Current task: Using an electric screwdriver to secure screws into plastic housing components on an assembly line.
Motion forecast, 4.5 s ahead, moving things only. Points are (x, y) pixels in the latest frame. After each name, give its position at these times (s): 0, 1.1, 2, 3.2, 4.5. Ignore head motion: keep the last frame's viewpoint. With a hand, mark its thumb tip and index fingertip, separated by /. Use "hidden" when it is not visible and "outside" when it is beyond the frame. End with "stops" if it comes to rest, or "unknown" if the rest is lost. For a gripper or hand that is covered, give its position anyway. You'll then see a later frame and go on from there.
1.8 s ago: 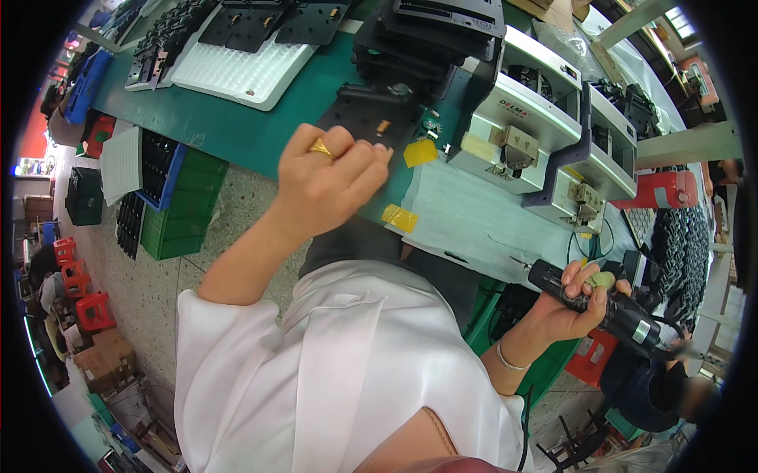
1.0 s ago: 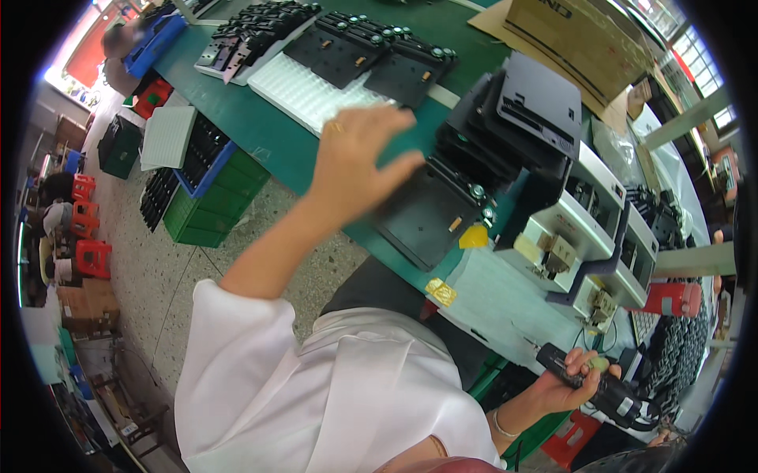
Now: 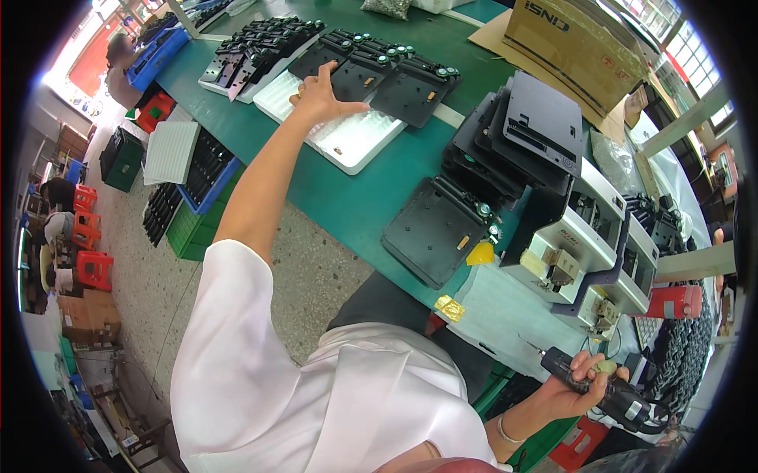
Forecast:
black electric screwdriver: (602, 388) (631, 326) (627, 346) (596, 375) (629, 335)
black plastic housing plate: (358, 76) (483, 325) (508, 318) (500, 311) (497, 309)
left hand: (364, 113)/(331, 65) (410, 368)/(456, 309) (458, 340)/(495, 316) (489, 350)/(512, 350) (487, 352)/(509, 348)
right hand: (603, 375)/(621, 368) (626, 298)/(656, 287) (618, 326)/(647, 302) (592, 362)/(624, 347) (633, 309)/(660, 294)

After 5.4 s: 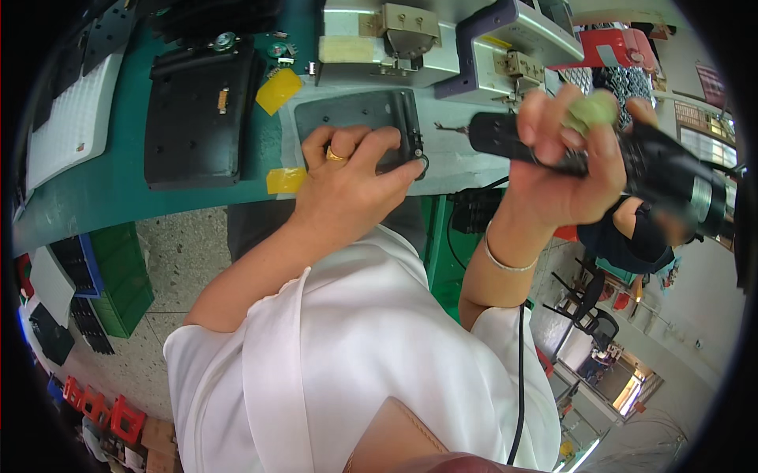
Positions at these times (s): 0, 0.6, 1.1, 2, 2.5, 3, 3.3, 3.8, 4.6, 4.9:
black electric screwdriver: (604, 160) (583, 194) (578, 192) (570, 235) (563, 201) (553, 199) (536, 219) (634, 174) (646, 131) (649, 121)
left hand: (397, 185)/(416, 170) (412, 186)/(427, 165) (407, 186)/(414, 171) (399, 197)/(413, 187) (395, 193)/(416, 168) (394, 193)/(415, 171) (396, 191)/(416, 168) (394, 191)/(413, 170) (395, 189)/(412, 168) (377, 206)/(399, 176)
right hand: (600, 132)/(640, 88) (611, 196)/(650, 141) (596, 186)/(638, 137) (557, 258)/(620, 186) (561, 200)/(599, 146) (534, 192)/(580, 140) (489, 196)/(562, 176) (640, 150)/(663, 142) (616, 83)/(646, 76) (619, 75)/(647, 71)

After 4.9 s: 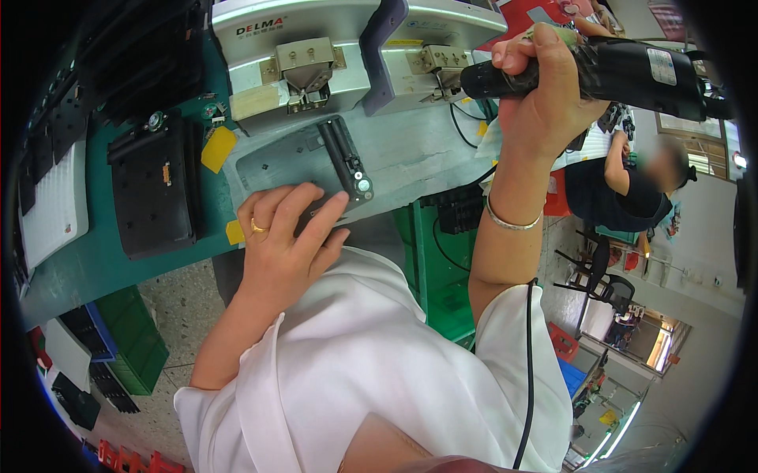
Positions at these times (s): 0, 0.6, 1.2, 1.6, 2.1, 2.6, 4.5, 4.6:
black electric screwdriver: (592, 73) (493, 177) (452, 191) (436, 199) (507, 167) (588, 132) (474, 198) (470, 198)
left hand: (334, 235)/(343, 202) (314, 236)/(319, 212) (315, 235)/(322, 213) (317, 233)/(321, 209) (314, 225)/(315, 213) (312, 224)/(312, 211) (326, 213)/(323, 193) (325, 215)/(322, 197)
right hand: (542, 33)/(577, 17) (468, 161)/(506, 85) (367, 181)/(415, 117) (354, 184)/(410, 136) (449, 167)/(492, 104) (572, 88)/(612, 81) (515, 191)/(529, 109) (510, 192)/(524, 109)

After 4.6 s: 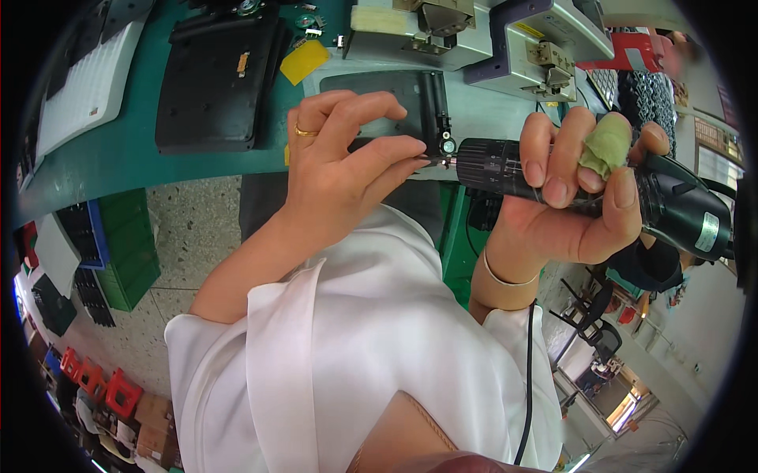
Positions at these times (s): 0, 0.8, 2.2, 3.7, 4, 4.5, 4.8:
black electric screwdriver: (598, 189) (577, 204) (499, 195) (602, 191) (599, 189) (591, 189) (590, 185)
black plastic housing plate: (385, 121) (379, 125) (378, 123) (122, 95) (101, 104) (212, 64) (221, 75)
left hand: (402, 165)/(413, 144) (404, 185)/(406, 168) (380, 175)/(376, 122) (106, 242)/(110, 85) unknown
right hand: (629, 196)/(662, 136) (600, 220)/(645, 134) (417, 164)/(498, 132) (611, 178)/(627, 155) (606, 176)/(622, 153) (576, 172)/(599, 141) (575, 170)/(598, 140)

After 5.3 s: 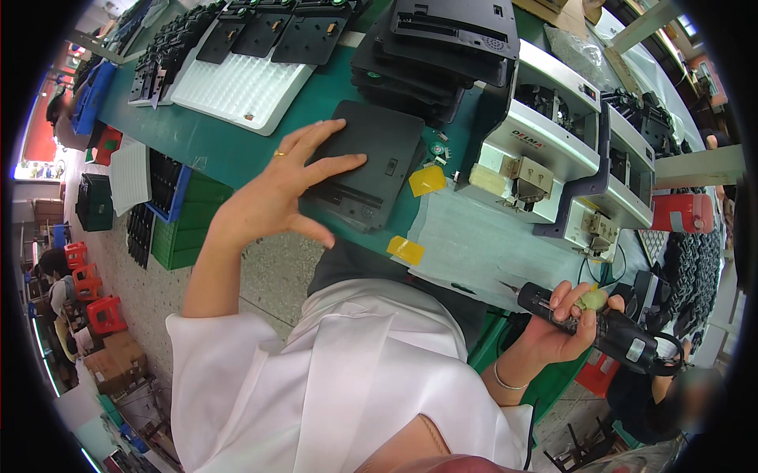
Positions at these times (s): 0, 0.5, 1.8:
black electric screwdriver: (595, 325) (591, 321) (639, 248)
black plastic housing plate: (310, 37) (310, 37) (352, 181)
left hand: (333, 239)/(359, 164) (332, 177)/(332, 109) (324, 256)/(240, 140)
right hand: (592, 312)/(615, 293) (586, 310)/(611, 289) (622, 210)/(659, 193)

